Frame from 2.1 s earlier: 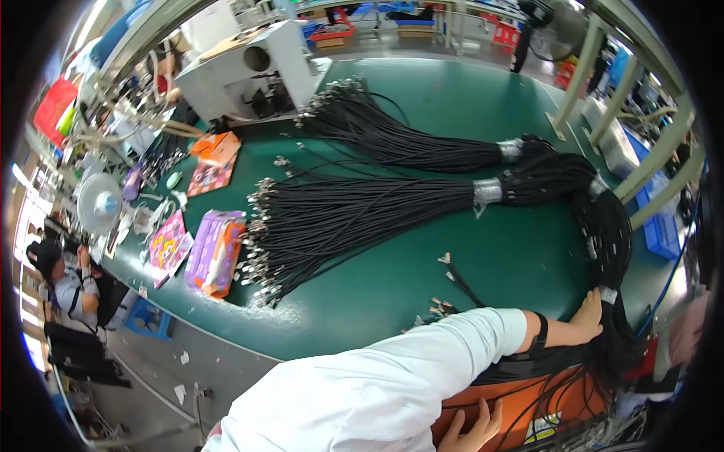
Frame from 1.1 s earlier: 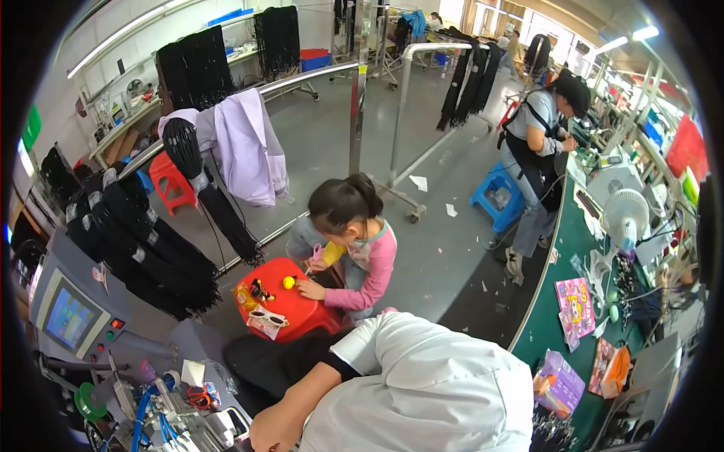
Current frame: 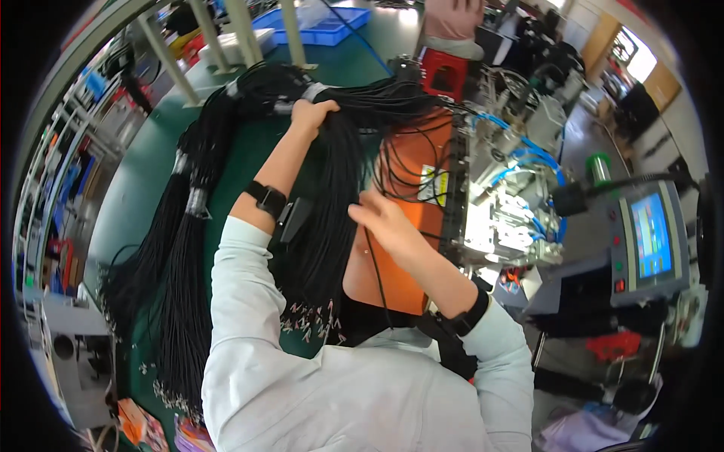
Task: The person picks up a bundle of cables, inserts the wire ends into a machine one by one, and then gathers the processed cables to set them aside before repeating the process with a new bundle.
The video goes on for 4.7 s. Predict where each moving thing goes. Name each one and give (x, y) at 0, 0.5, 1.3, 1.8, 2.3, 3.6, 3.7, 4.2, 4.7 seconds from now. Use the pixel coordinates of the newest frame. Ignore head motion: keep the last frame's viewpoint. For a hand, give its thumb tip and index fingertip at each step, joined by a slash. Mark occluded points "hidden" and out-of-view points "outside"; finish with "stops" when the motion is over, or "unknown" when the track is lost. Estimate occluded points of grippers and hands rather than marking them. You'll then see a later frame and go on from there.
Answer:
bundle of black cables: (339, 169) (346, 172) (348, 157) (358, 149) (402, 189) (420, 204) (415, 205) (408, 204) (406, 207)
left hand: (335, 104)/(326, 109) (339, 127)/(329, 134) (353, 171)/(347, 171) (332, 154)/(327, 158) (406, 243)/(434, 234) (462, 275)/(467, 262) (458, 277)/(462, 265) (455, 279)/(458, 267) (447, 274)/(463, 265)
right hand: (352, 210)/(357, 199) (342, 169)/(329, 175) (352, 176)/(352, 176) (361, 179)/(358, 174) (441, 276)/(418, 277) (471, 284)/(480, 282) (469, 282)/(479, 281) (462, 274)/(472, 269) (475, 278)/(480, 280)

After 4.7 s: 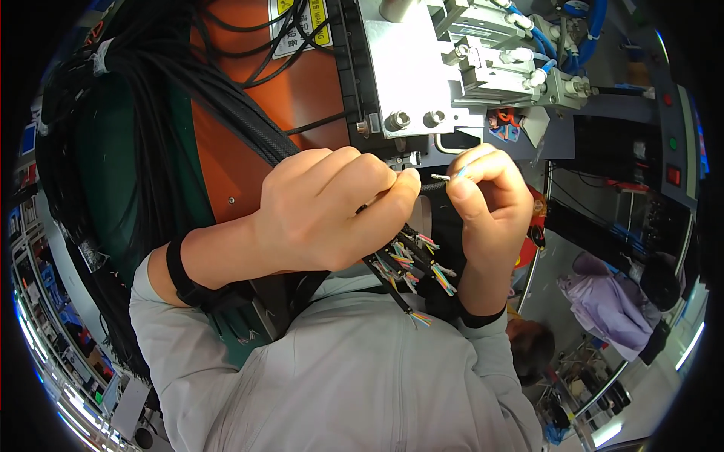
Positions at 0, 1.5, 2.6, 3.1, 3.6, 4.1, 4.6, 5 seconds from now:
bundle of black cables: (232, 107) (226, 110) (234, 110) (235, 112) (236, 112) (236, 113) (235, 124) (235, 115)
left hand: (383, 188)/(409, 170) (359, 184)/(369, 168) (391, 196)/(399, 174) (380, 196)/(405, 175) (383, 195)/(404, 177) (384, 200)/(406, 181) (374, 197)/(409, 166) (380, 186)/(398, 170)
right hand: (445, 183)/(457, 184) (427, 170)/(437, 165) (418, 179)/(439, 169) (440, 194)/(451, 192) (432, 169)/(444, 174) (438, 179)/(446, 176) (428, 161)/(435, 165) (424, 156)/(432, 160)

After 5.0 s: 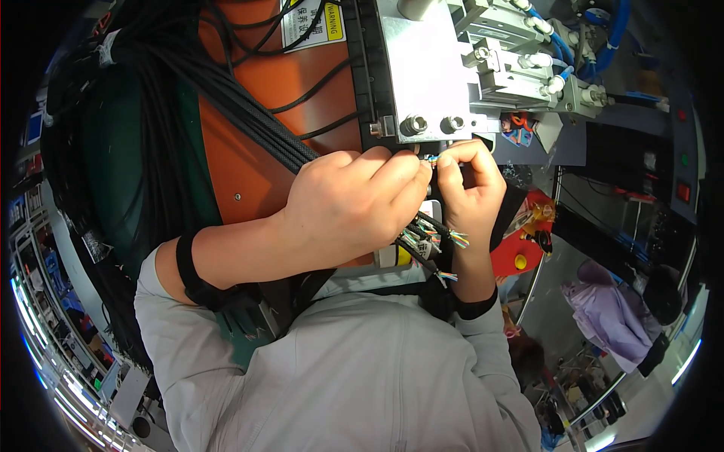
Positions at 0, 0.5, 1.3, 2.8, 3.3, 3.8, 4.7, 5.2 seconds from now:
bundle of black cables: (243, 111) (242, 112) (238, 95) (249, 107) (244, 108) (245, 109) (231, 91) (235, 81)
left hand: (389, 189)/(409, 173) (374, 187)/(381, 178) (397, 220)/(417, 199) (394, 204)/(405, 199) (394, 206)/(429, 185) (387, 194)/(417, 166) (373, 193)/(395, 167) (396, 206)/(437, 187)
right hand: (436, 158)/(444, 163) (438, 159)/(442, 158) (424, 229)/(442, 218) (435, 183)/(457, 188) (451, 175)/(460, 182) (440, 158)/(444, 165) (413, 225)/(418, 218) (442, 231)/(472, 211)

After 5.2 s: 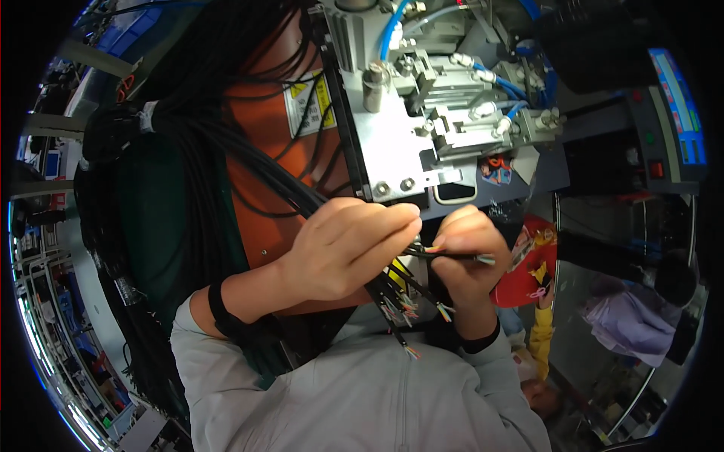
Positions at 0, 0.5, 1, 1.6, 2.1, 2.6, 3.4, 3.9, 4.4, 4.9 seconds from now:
bundle of black cables: (260, 164) (265, 176) (265, 178) (270, 183) (265, 185) (265, 179) (263, 182) (267, 180) (257, 173) (258, 172)
left hand: (384, 249)/(410, 230) (393, 267)/(393, 247) (405, 253)/(397, 237) (391, 251)/(405, 226) (381, 244)/(405, 218) (387, 236)/(406, 214) (382, 242)/(390, 221) (384, 235)/(402, 215) (367, 238)/(375, 222) (387, 248)/(412, 230)
right hand: (422, 264)/(441, 244) (428, 239)/(448, 226) (413, 244)/(429, 229) (428, 239)/(437, 235) (424, 212)/(427, 216) (417, 212)/(424, 214) (416, 210)/(422, 212) (415, 205)/(419, 207) (412, 228)/(418, 224) (408, 256)/(421, 247)

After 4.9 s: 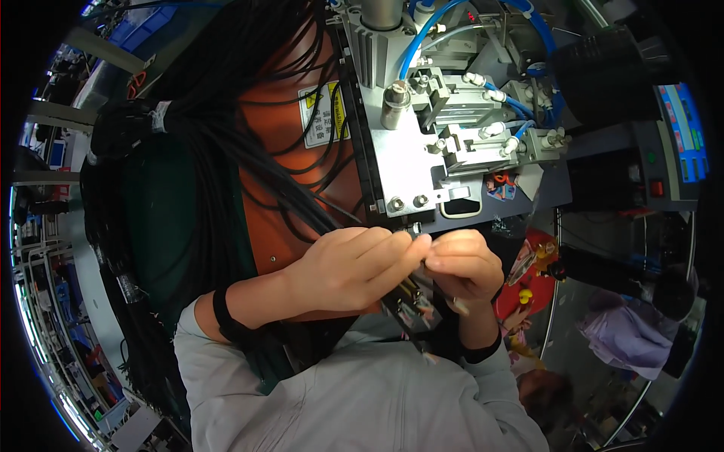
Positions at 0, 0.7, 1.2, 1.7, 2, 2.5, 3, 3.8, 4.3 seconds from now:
left hand: (395, 258)/(420, 242) (401, 253)/(402, 239) (394, 255)/(418, 237) (389, 251)/(399, 237) (392, 245)/(399, 236) (383, 254)/(395, 235) (408, 259)/(410, 242) (401, 256)/(398, 248) (398, 264)/(423, 241)
right hand: (415, 266)/(428, 258) (422, 238)/(437, 232) (435, 230)/(439, 233) (427, 221)/(431, 223) (427, 219)/(428, 222) (431, 284)/(439, 270) (421, 247)/(441, 226) (424, 239)/(438, 238) (435, 234)/(440, 234)

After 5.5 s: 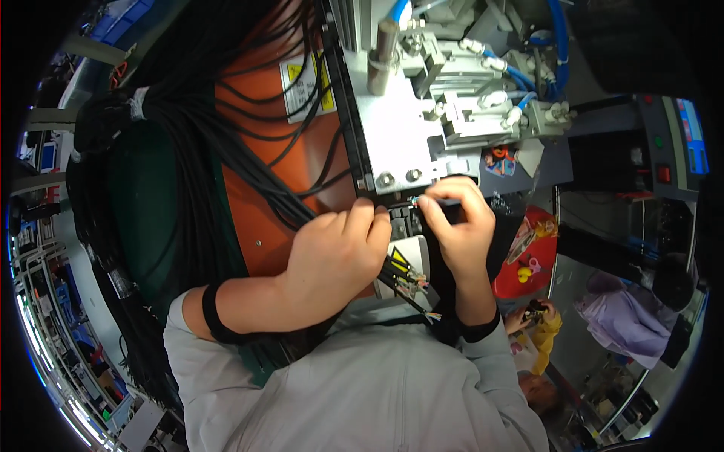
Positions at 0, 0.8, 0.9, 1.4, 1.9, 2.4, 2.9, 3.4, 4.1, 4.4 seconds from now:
bundle of black cables: (247, 167) (247, 160) (249, 161) (254, 169) (260, 170) (261, 171) (252, 159) (225, 129) (225, 136) (233, 161)
left hand: (368, 231)/(375, 214) (397, 235)/(400, 217) (399, 233)/(400, 216) (388, 239)/(407, 218) (392, 244)/(422, 227) (389, 240)/(411, 214) (391, 225)/(388, 226) (386, 222)/(382, 218) (400, 230)/(395, 225) (394, 262)/(407, 242)
right hand: (426, 201)/(431, 192) (419, 220)/(431, 210) (419, 221)/(428, 212) (429, 224)/(443, 222) (427, 218)/(432, 215) (427, 205)/(432, 208) (427, 198)/(429, 201) (436, 199)/(441, 197) (435, 237)/(444, 235) (432, 239)/(444, 243)

